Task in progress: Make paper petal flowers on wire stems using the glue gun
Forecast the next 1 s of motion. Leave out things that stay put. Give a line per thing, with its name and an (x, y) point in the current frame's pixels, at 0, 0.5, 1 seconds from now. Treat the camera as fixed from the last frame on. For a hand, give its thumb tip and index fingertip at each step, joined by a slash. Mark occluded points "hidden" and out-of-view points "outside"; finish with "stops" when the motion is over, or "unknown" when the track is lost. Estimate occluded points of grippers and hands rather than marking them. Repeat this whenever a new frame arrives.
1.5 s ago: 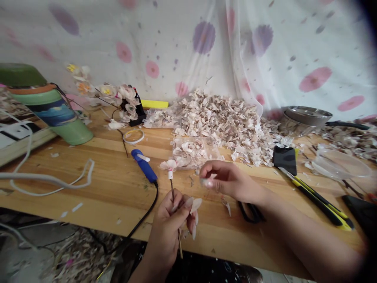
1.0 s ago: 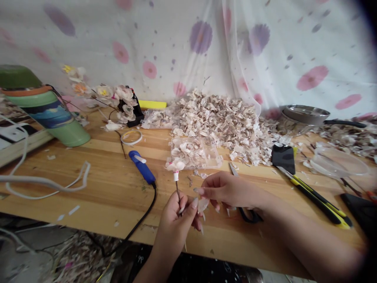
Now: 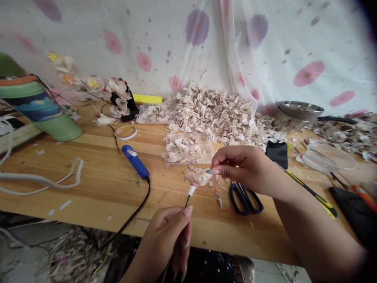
paper flower on wire stem: (193, 186) (198, 191) (199, 193)
pale paper petal: (204, 177) (205, 185) (205, 189)
left hand: (195, 205)/(187, 240) (199, 211)/(189, 246) (198, 212)/(189, 248)
right hand: (209, 169)/(212, 173) (209, 180)/(211, 185) (204, 185)/(211, 188)

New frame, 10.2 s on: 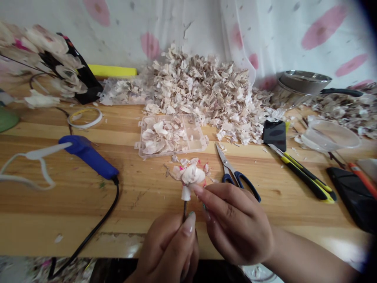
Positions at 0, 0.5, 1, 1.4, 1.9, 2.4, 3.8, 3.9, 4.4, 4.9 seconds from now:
paper flower on wire stem: hidden (163, 196) (169, 210) (176, 199) (175, 214) (171, 207) (175, 173) (179, 175) (178, 204) (176, 193)
pale paper petal: (194, 178) (196, 191) (198, 207) (200, 222) (204, 220) hidden (189, 223) (190, 224) (197, 242) (192, 245)
right hand: (211, 215)/(192, 191) (228, 247)/(227, 247) (223, 234)/(231, 255) (208, 220)/(209, 221) (216, 217)/(213, 227) (225, 234)/(231, 232) (195, 235)/(197, 236) (195, 236)/(194, 234) (207, 246)/(198, 240) (209, 244)/(202, 237)

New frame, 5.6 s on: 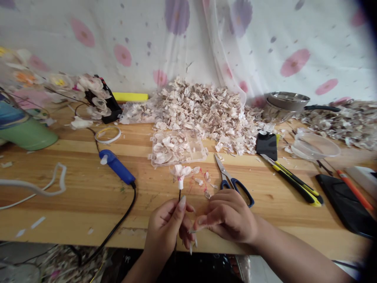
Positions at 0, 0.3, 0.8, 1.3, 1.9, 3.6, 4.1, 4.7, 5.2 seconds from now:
paper flower on wire stem: (181, 179) (181, 179) (182, 179) (184, 179) (187, 180) hidden (191, 187) (187, 183) (151, 231)
pale paper petal: (192, 229) (197, 231) (192, 218) (199, 213) (206, 208) (202, 183) (202, 183) hidden hidden
right hand: (206, 227)/(204, 225) (202, 231)/(201, 220) (204, 221)/(197, 220) (206, 213)/(210, 222) (210, 207)/(215, 211) (212, 186)/(209, 187) (209, 183)/(208, 185) (189, 161)/(183, 156) (224, 271)/outside

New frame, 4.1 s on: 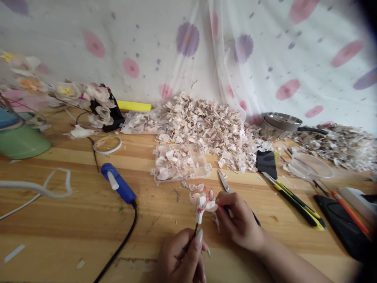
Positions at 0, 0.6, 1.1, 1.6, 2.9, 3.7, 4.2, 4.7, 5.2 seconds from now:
paper flower on wire stem: (200, 210) (197, 207) (162, 269) (160, 202) (162, 193) (163, 196) (151, 198) (150, 202) (150, 201)
blue-handled scissors: (227, 187) (227, 187) (227, 187) (227, 187) (234, 210) (249, 198) (251, 205) stops
left hand: (200, 231)/(206, 253) (195, 234)/(204, 251) (166, 246)/(167, 262) (159, 231)/(165, 234) (167, 220)/(170, 222) (167, 227)/(164, 221) (156, 229)/(157, 223) (153, 233)/(156, 226) (152, 235)/(156, 228)
right hand: (218, 206)/(219, 210) (197, 180)/(191, 175) outside (211, 207)/(201, 196) (221, 208)/(212, 197) (239, 210)/(228, 204) (223, 241)/(214, 207) (212, 211)/(210, 177) (179, 216)/(179, 184)

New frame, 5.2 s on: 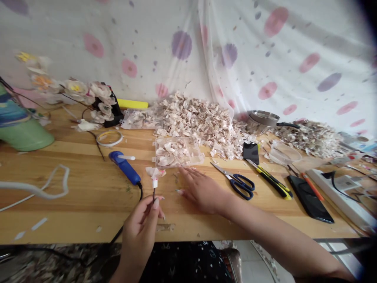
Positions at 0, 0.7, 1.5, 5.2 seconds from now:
paper flower on wire stem: (155, 178) (157, 175) (158, 176) (185, 197)
left hand: (158, 201)/(160, 199) (161, 197)/(162, 195) (161, 197)/(161, 197) (164, 217)/(169, 205)
right hand: (179, 191)/(177, 168) (184, 210)/(175, 185) (216, 219)/(207, 189) (190, 245)/(181, 237)

